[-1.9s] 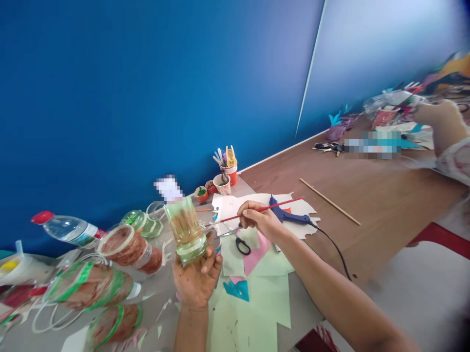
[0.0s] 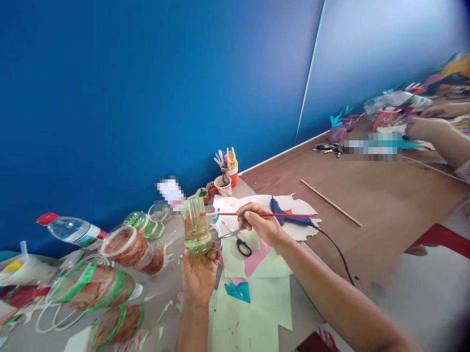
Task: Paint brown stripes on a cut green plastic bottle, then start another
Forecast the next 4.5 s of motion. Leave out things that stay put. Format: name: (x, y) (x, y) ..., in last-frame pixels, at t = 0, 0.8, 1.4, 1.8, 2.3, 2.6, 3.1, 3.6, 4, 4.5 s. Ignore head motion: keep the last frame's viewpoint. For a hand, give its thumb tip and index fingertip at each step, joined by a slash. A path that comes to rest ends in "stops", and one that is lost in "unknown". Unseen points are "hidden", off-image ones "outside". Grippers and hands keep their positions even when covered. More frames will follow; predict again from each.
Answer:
left hand: (188, 247)/(202, 244) (199, 245)/(201, 244) (202, 243)/(192, 236) (206, 243)/(184, 236) (207, 243)/(181, 237) (207, 243)/(180, 237) (208, 243)/(183, 237) (205, 243)/(186, 235) (205, 243)/(190, 235) (203, 244)/(193, 237)

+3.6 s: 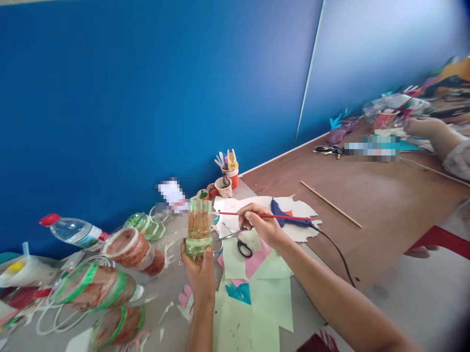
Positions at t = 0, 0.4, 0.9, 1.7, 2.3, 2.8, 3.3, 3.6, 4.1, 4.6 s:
left hand: (207, 243)/(187, 236) (206, 244)/(192, 236) (204, 245)/(195, 238) (202, 246)/(204, 245) (198, 247)/(206, 244) (196, 247)/(206, 243) (193, 246)/(206, 244) (192, 246)/(206, 244) (192, 245)/(210, 246) (197, 244)/(215, 243)

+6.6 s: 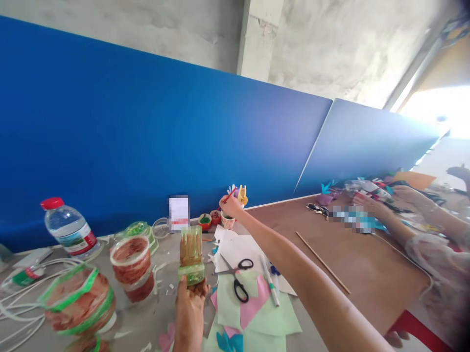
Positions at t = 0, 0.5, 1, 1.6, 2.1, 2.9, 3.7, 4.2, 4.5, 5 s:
cut green plastic bottle with brown stripes: (191, 255) (195, 256) (195, 255) (204, 256) (207, 255) (207, 256) (206, 258) stops
red paintbrush: (228, 198) (228, 195) (228, 192) (267, 239) (269, 254) (269, 259) (266, 258) (269, 257) stops
left hand: (187, 272)/(193, 275) (193, 272)/(198, 277) (190, 271)/(198, 278) (196, 274)/(212, 279) (198, 274)/(216, 277) (198, 275)/(218, 279) (203, 278)/(218, 278) (208, 279)/(221, 281) stops

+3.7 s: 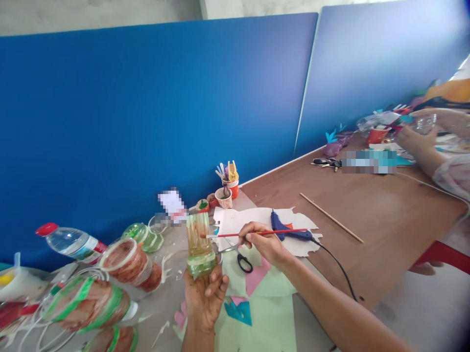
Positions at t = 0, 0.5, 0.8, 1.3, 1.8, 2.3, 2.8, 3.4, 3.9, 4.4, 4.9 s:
cut green plastic bottle with brown stripes: (200, 244) (201, 245) (201, 245) (201, 246) (221, 246) (229, 251) (230, 247) (204, 241) (205, 239) stops
red paintbrush: (255, 233) (258, 230) (260, 232) (260, 231) (269, 225) (271, 232) (271, 227) (264, 235) (264, 235) (265, 232) (263, 229)
left hand: (201, 263)/(213, 260) (204, 263)/(216, 263) (205, 264)/(214, 263) (206, 265)/(214, 263) (220, 268)/(235, 272) (214, 259)/(240, 270) (224, 263)/(224, 253) (204, 258)/(204, 254) (204, 258)/(206, 252) (202, 259)/(210, 252) (200, 258)/(211, 252)
right hand: (246, 234)/(241, 236) (247, 232)/(242, 234) (248, 235)/(243, 237) (247, 236)/(243, 238) (254, 219)/(245, 213) (251, 225)/(249, 231) (252, 222)/(246, 216) (254, 228)/(242, 231) (249, 229)/(240, 233) (250, 226)/(242, 231) (251, 225)/(243, 229)

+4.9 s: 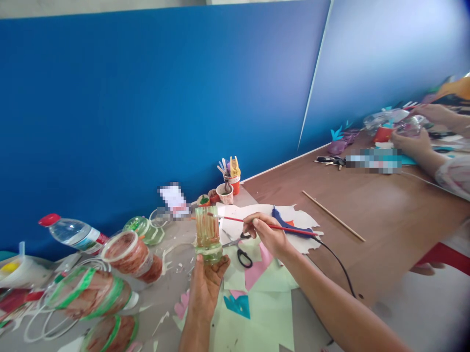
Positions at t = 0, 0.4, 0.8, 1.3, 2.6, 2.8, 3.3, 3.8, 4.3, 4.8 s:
cut green plastic bottle with brown stripes: (208, 234) (209, 234) (208, 236) (207, 236) (206, 240) (206, 239) (207, 240) (221, 241) (232, 241) (220, 237)
red paintbrush: (264, 225) (266, 226) (266, 225) (268, 223) (267, 224) (268, 221) (268, 222) (273, 220) (271, 224) (280, 216)
left hand: (201, 252)/(211, 246) (201, 251)/(211, 246) (200, 250)/(213, 249) (197, 254)/(212, 249) (197, 254)/(215, 251) (197, 254)/(216, 252) (199, 252)/(216, 253) (210, 252)/(233, 257) (208, 252)/(233, 257) (216, 254)/(220, 251)
right hand: (253, 221)/(244, 224) (252, 222)/(246, 227) (254, 222)/(248, 227) (256, 220)/(251, 226) (255, 221)/(250, 227) (258, 218)/(251, 223) (258, 220)/(250, 225) (258, 212)/(247, 209) (250, 218)/(250, 226) (273, 207)/(257, 204)

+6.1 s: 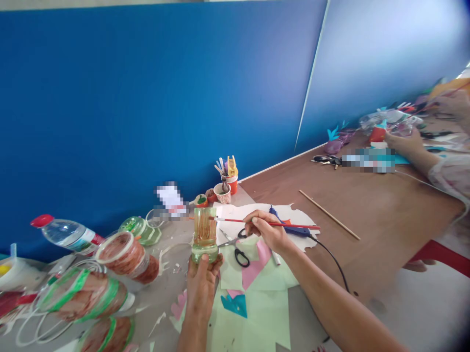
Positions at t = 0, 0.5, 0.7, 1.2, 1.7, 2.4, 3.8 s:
left hand: (206, 253)/(204, 245) (206, 253)/(203, 246) (202, 254)/(207, 251) (200, 253)/(210, 249) (199, 254)/(209, 250) (196, 253)/(213, 251) (199, 255)/(220, 253)

